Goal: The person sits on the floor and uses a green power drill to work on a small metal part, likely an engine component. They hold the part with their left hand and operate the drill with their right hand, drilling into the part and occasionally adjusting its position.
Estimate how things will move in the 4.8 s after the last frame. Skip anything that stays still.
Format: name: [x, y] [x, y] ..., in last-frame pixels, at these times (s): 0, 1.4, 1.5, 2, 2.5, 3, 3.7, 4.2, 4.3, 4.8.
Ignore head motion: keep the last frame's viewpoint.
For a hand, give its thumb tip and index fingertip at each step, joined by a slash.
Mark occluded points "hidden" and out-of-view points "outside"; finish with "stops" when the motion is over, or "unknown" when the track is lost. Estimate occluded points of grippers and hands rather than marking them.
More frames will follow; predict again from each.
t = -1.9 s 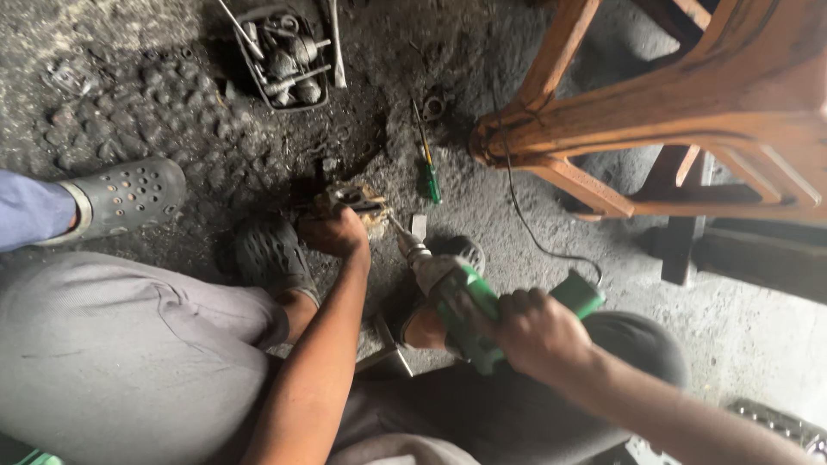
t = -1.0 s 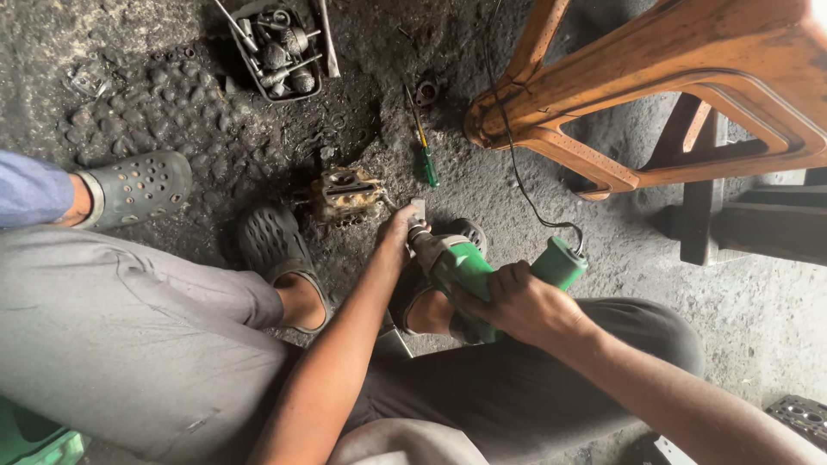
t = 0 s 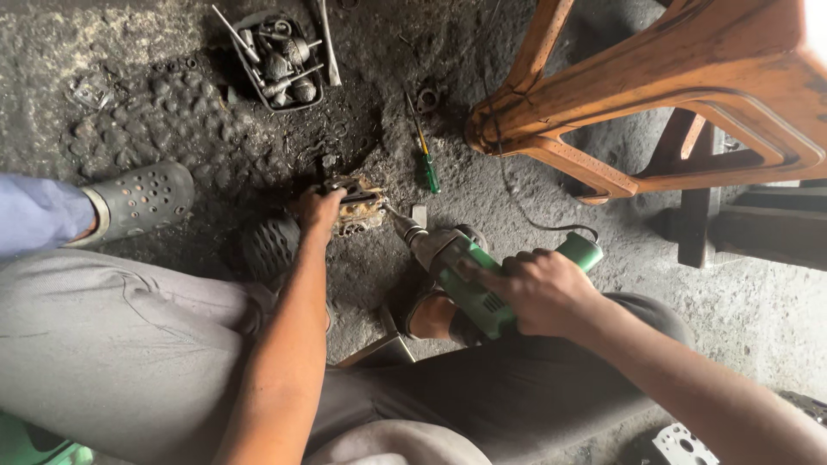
green power drill: [468, 274] [482, 296] [483, 302] [465, 300] [464, 294] [490, 299] [486, 304] [486, 308] [486, 309] [481, 300]
small brownish metal cylinder head: [357, 207] [365, 210] [376, 209] [356, 218] stops
left hand: [343, 192]/[332, 190] [331, 169]/[308, 170] [364, 189]/[351, 192] [440, 253]/[443, 268] [452, 251]/[458, 262] [370, 184]/[360, 166] outside outside outside outside
right hand: [524, 301]/[472, 264] [510, 313]/[475, 298] [509, 320]/[473, 302] [502, 336]/[465, 314] [509, 337]/[457, 304] [513, 333]/[491, 312] [516, 340]/[486, 316] [521, 343]/[483, 308] [519, 341]/[479, 303] [516, 330]/[480, 294]

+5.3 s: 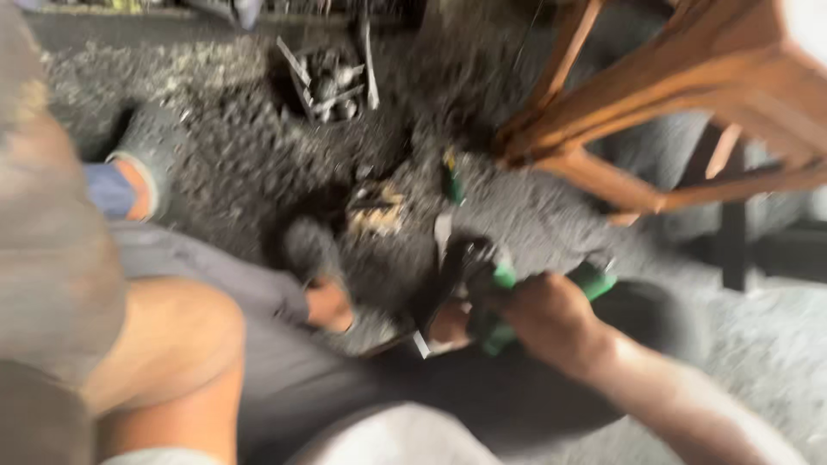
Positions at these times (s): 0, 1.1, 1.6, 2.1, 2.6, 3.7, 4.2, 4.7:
green power drill: [491, 294] [494, 298] [492, 298] [477, 321] [470, 312] [377, 285] [412, 246] [401, 287]
small brownish metal cylinder head: [375, 209] [381, 232] [403, 215] [393, 219] [381, 203] [343, 183] [344, 185] [351, 187]
left hand: [150, 158]/[137, 142] [375, 203]/[363, 201] [372, 206]/[371, 214] [371, 197]/[341, 220] [363, 183]/[363, 205] [322, 164]/[324, 178] [324, 172]/[324, 179] [325, 176]/[327, 190]
right hand: [528, 324]/[500, 302] [529, 328]/[494, 296] [537, 333]/[485, 293] [536, 379]/[485, 308] [532, 370]/[487, 289] [407, 338]/[396, 262] [437, 295]/[433, 239] [431, 332]/[429, 264]

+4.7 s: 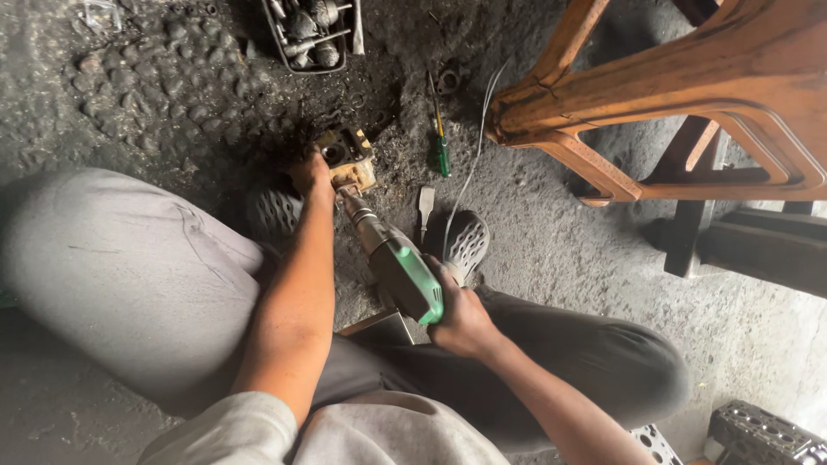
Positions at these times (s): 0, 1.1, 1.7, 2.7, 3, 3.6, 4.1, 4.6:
green power drill: [406, 275] [404, 282] [427, 259] [430, 248] [448, 253] [404, 293] [399, 279] [411, 263]
right hand: [435, 321]/[434, 253] [434, 332]/[433, 259] [458, 313]/[450, 250] [450, 311]/[435, 267] [477, 312]/[462, 268] [433, 343]/[433, 261] [432, 323]/[425, 251] [428, 322]/[433, 255]

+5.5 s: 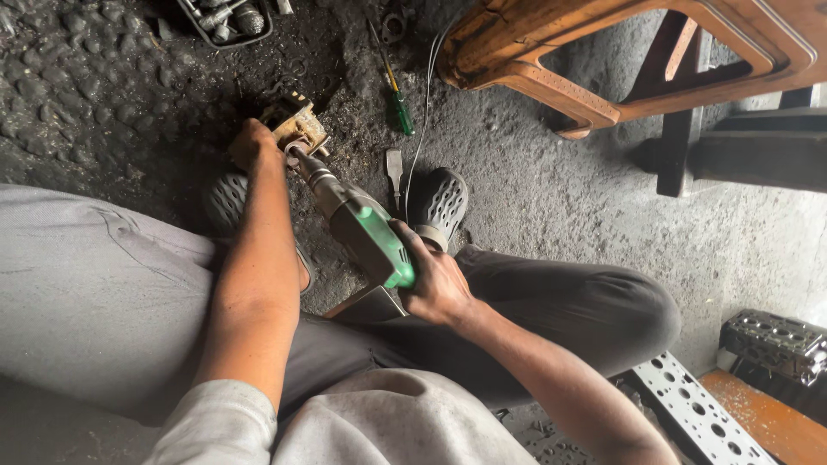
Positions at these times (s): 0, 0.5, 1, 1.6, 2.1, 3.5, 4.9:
green power drill: [370, 239] [356, 247] [406, 207] [412, 226] [399, 225] [403, 210] [414, 218]
right hand: [403, 288]/[401, 217] [387, 291]/[368, 214] [436, 267]/[419, 243] [445, 279]/[425, 271] [426, 285]/[408, 254] [438, 266]/[420, 231] [444, 286]/[420, 257]

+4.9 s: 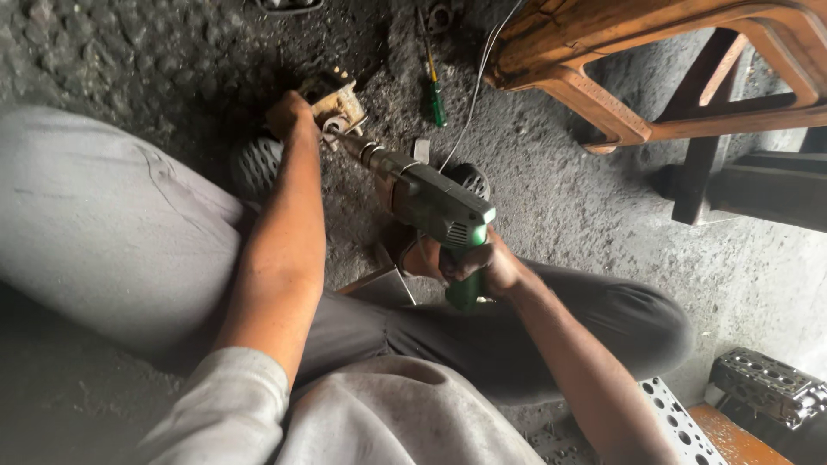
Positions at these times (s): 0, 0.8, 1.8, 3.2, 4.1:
green power drill: [439, 204] [410, 201] [450, 250] [365, 170] [437, 241]
small brownish metal cylinder head: [332, 103] [332, 101] [336, 117] hidden [356, 150]
left hand: [289, 87]/[295, 107] [289, 91]/[297, 107] [298, 102]/[289, 111] [326, 65]/[328, 80] [448, 200]/[441, 199]
right hand: [460, 274]/[439, 244] [430, 261]/[425, 184] [502, 296]/[470, 219] [391, 218]/[344, 190] [463, 301]/[424, 248]

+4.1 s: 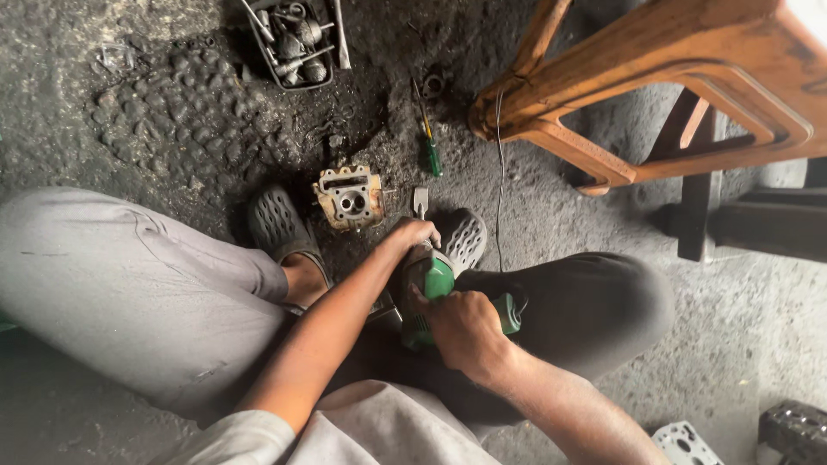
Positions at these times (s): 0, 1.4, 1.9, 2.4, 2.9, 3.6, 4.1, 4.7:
green power drill: [432, 282] [471, 234] [458, 248] [448, 253] [444, 253] [445, 293] [419, 266] [427, 235]
small brownish metal cylinder head: [349, 198] [368, 205] [366, 203] [366, 201] [355, 194] [355, 196] [356, 189] [350, 185]
left hand: [445, 243]/[439, 242] [356, 163]/[344, 182] [351, 162]/[338, 178] [348, 162]/[338, 182] [336, 156]/[342, 177] [332, 159]/[330, 178] [333, 159]/[322, 174] [335, 157]/[328, 178]
right hand: [452, 338]/[414, 286] [508, 245]/[471, 211] [486, 272]/[462, 230] [474, 284]/[444, 235] [467, 268]/[437, 223] [478, 333]/[456, 263] [462, 319]/[456, 247] [447, 280]/[452, 221]

